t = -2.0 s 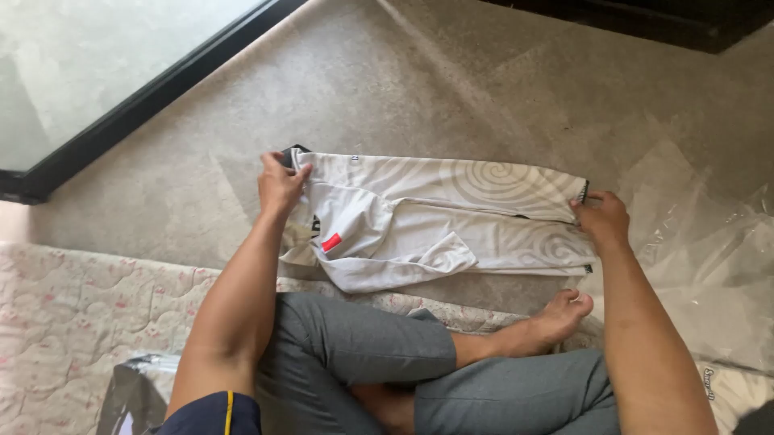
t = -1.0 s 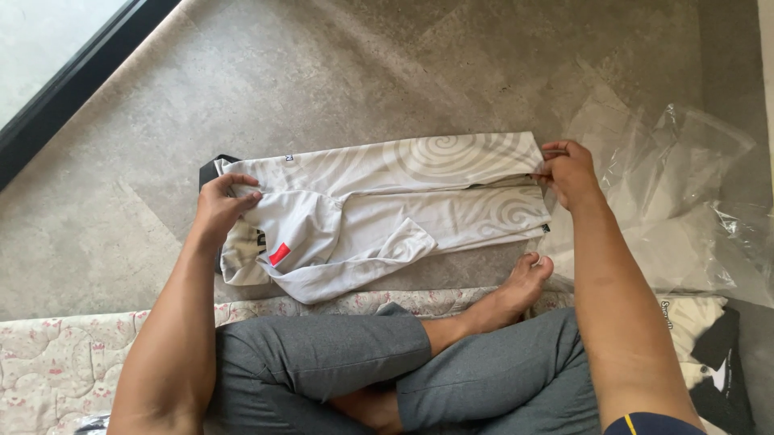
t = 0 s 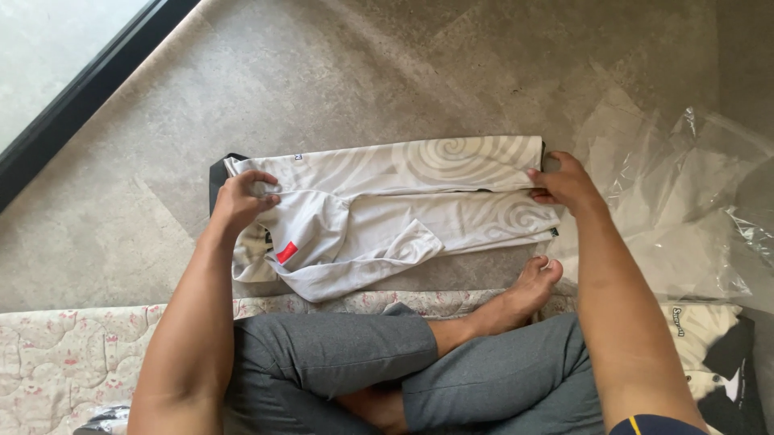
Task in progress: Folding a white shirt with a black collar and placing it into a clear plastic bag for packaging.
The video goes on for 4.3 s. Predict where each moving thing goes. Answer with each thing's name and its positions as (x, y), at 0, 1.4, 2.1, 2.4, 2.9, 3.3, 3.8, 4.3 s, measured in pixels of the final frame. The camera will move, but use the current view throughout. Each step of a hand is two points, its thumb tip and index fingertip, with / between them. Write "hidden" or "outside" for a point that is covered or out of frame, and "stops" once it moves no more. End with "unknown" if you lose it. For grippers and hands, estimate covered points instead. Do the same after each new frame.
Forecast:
white long-sleeved shirt with black collar: (387, 210) (377, 210) (375, 209) (371, 211) (369, 216) (372, 216) (369, 215) (372, 206)
left hand: (278, 202)/(276, 182) (270, 185)/(253, 154) (268, 187)/(246, 148) (249, 171)/(239, 148) (237, 170)/(207, 139) (231, 163)/(214, 142) (238, 162)/(229, 142) (295, 160)/(273, 156)
right hand: (532, 174)/(554, 156) (536, 182)/(527, 173) (528, 199)/(519, 181) (527, 179)/(524, 171) (534, 190)/(525, 171) (534, 183)/(530, 169) (532, 181)/(527, 172) (524, 207)/(536, 154)

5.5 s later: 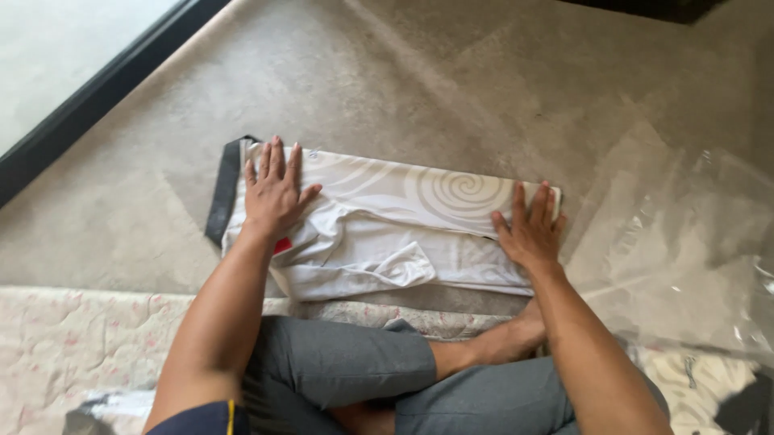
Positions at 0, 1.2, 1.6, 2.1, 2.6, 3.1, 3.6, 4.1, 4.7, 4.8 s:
white long-sleeved shirt with black collar: (387, 220) (382, 217) (389, 217) (393, 218) (391, 217) (393, 215) (387, 218) (396, 210) (402, 212) (405, 209)
left hand: (320, 184)/(296, 148) (301, 190)/(304, 173) (299, 170)/(299, 170) (285, 160)/(288, 150) (280, 161)/(272, 142) (278, 159)/(272, 159) (325, 169)/(308, 136) (340, 181)/(305, 146) (333, 188)/(302, 156) (330, 194)/(298, 170)
right hand: (498, 217)/(520, 189) (453, 248)/(445, 237) (545, 215)/(545, 208) (566, 212)/(571, 198) (567, 220)/(571, 199) (582, 214)/(571, 204) (569, 218)/(569, 200) (513, 242)/(514, 214) (555, 230)/(556, 214) (554, 227)/(554, 218)

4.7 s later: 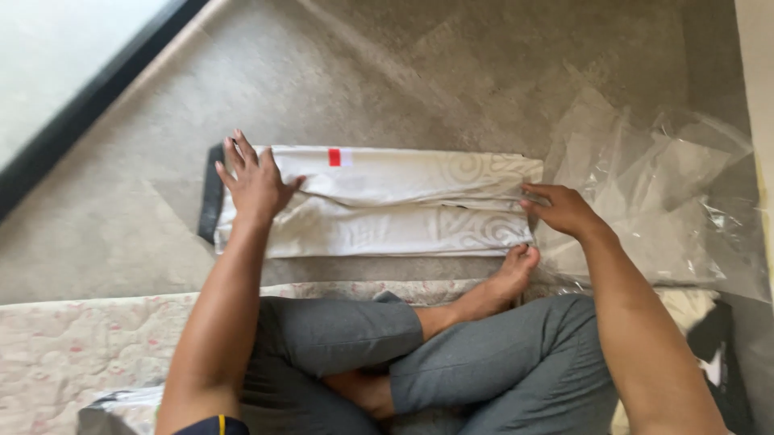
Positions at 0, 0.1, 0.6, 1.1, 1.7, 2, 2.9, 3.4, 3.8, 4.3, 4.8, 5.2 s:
left hand: (300, 182)/(266, 152) (298, 188)/(264, 166) (328, 207)/(307, 195) (323, 212)/(315, 186) (329, 212)/(324, 193) (330, 214)/(335, 199) (342, 225)/(347, 213) (340, 234)/(347, 226) (344, 238)/(351, 224) (342, 219)/(351, 200) (346, 232)/(361, 228) (343, 231)/(361, 228)
right hand: (523, 207)/(524, 191) (523, 203)/(523, 195) (511, 230)/(517, 220) (519, 216)/(529, 206) (519, 212)/(525, 204) (520, 217)/(519, 207) (511, 211)/(513, 199) (515, 222)/(514, 217) (515, 226)/(515, 211) (515, 223)/(517, 190) (508, 219)/(508, 198) (517, 225)/(516, 214)

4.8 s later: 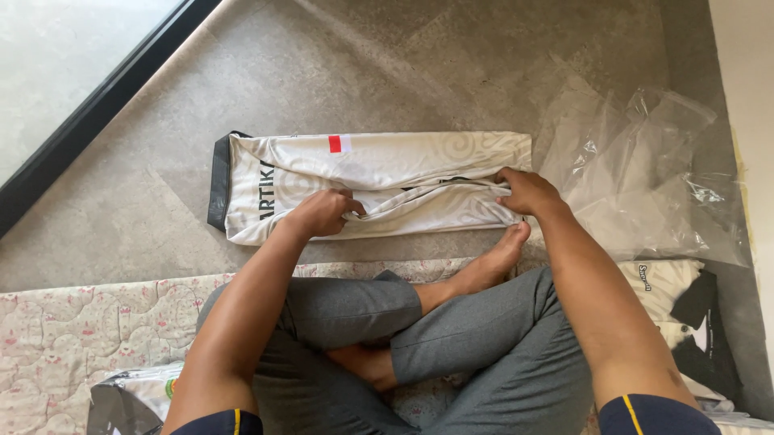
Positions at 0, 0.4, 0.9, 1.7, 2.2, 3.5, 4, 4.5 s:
white long-sleeved shirt with black collar: (371, 184) (370, 183) (368, 186) (365, 190) (358, 194) (361, 193) stops
left hand: (343, 221)/(358, 216) (341, 220)/(358, 216) (336, 194)/(342, 179) (241, 249)/(226, 221) (210, 225)/(213, 223) (217, 235)/(210, 231) (213, 236)/(210, 232) (215, 233)/(204, 224)
right hand: (499, 201)/(498, 182) (508, 206)/(507, 197) (505, 195)/(507, 181) (496, 198)/(500, 181) (494, 197)/(500, 186) (499, 207)/(510, 196) (500, 226)/(516, 189) (501, 216)/(517, 181)

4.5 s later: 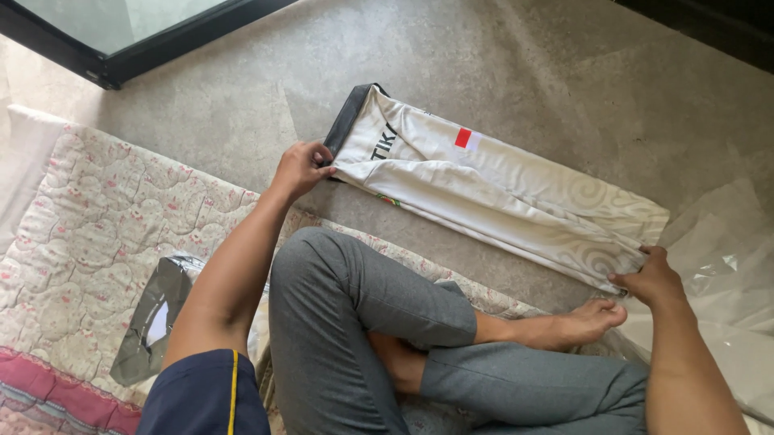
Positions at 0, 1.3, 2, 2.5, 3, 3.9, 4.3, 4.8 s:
white long-sleeved shirt with black collar: (486, 191) (491, 182) (456, 180) (451, 185) (413, 180) (400, 173) (390, 168) (389, 171)
left hand: (334, 172)/(328, 160) (403, 208)/(404, 185) (361, 207)/(356, 187) (446, 228)/(467, 187) (411, 202)/(412, 180) (509, 262)/(520, 207) (506, 257)/(517, 206) (502, 240)/(512, 207)
right hand: (612, 279)/(647, 252) (636, 269)/(650, 273) (602, 251)/(616, 250) (613, 248)/(623, 219) (592, 262)/(586, 224) (538, 227)/(570, 211) (531, 210)/(550, 208) (541, 223)/(548, 207)

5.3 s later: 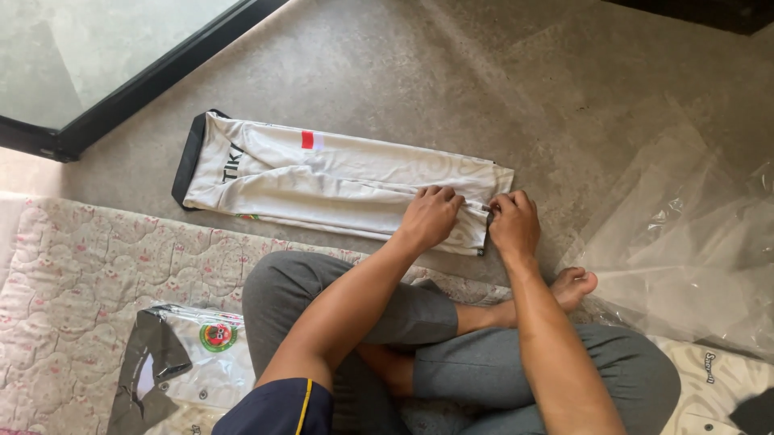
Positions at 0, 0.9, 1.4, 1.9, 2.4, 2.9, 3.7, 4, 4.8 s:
white long-sleeved shirt with black collar: (343, 185) (336, 182) (337, 182) (400, 189) (396, 189) (396, 189) (391, 186) (392, 186) (385, 183)
left hand: (455, 221)/(457, 201) (480, 250)/(467, 198) (484, 247)/(471, 199) (524, 203)/(535, 190) (485, 182)/(481, 178) (480, 199)/(470, 185) (451, 199)/(433, 182) (457, 214)/(437, 178) (434, 204)/(425, 190)
right hand: (495, 213)/(493, 208) (469, 207)/(487, 199) (480, 204)/(489, 200) (535, 202)/(545, 193) (482, 206)/(482, 194) (487, 217)/(489, 183) (501, 206)/(524, 197) (500, 205)/(524, 194) (495, 202)/(515, 195)

